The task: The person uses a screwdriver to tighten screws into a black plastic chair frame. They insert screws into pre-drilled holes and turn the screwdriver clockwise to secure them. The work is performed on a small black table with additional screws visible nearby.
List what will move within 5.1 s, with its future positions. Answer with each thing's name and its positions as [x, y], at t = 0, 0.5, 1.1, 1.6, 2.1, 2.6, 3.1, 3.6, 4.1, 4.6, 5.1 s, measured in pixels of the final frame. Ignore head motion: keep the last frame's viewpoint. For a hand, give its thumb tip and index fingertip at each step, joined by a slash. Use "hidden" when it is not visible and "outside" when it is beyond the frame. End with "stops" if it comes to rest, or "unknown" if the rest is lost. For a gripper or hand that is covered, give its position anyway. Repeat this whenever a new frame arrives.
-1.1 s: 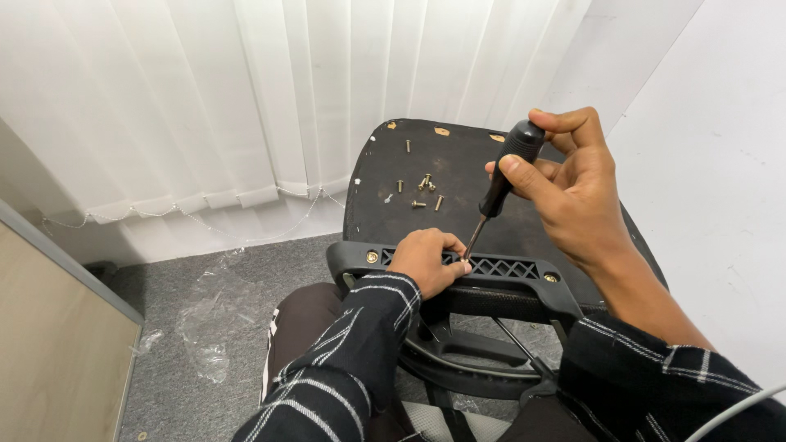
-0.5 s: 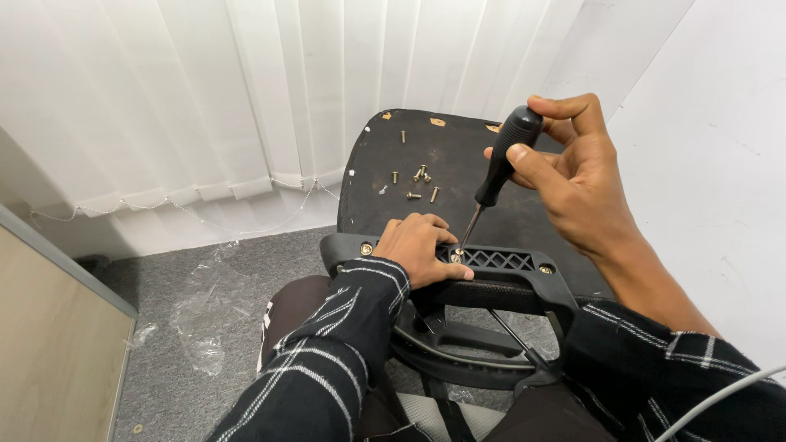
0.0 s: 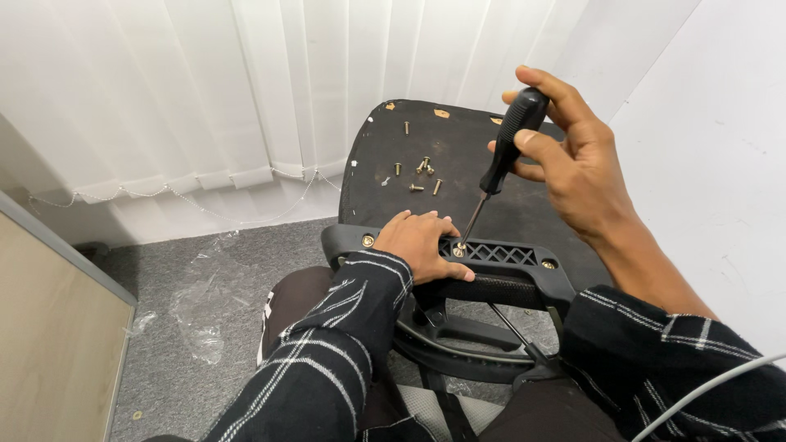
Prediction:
right hand: [519, 138]/[520, 77] [529, 137]/[519, 78] [527, 137]/[532, 88] [531, 142]/[533, 101] [510, 139]/[524, 96] [504, 147]/[521, 103] [501, 143]/[524, 103] [497, 144]/[518, 105] [504, 139]/[522, 102] stops

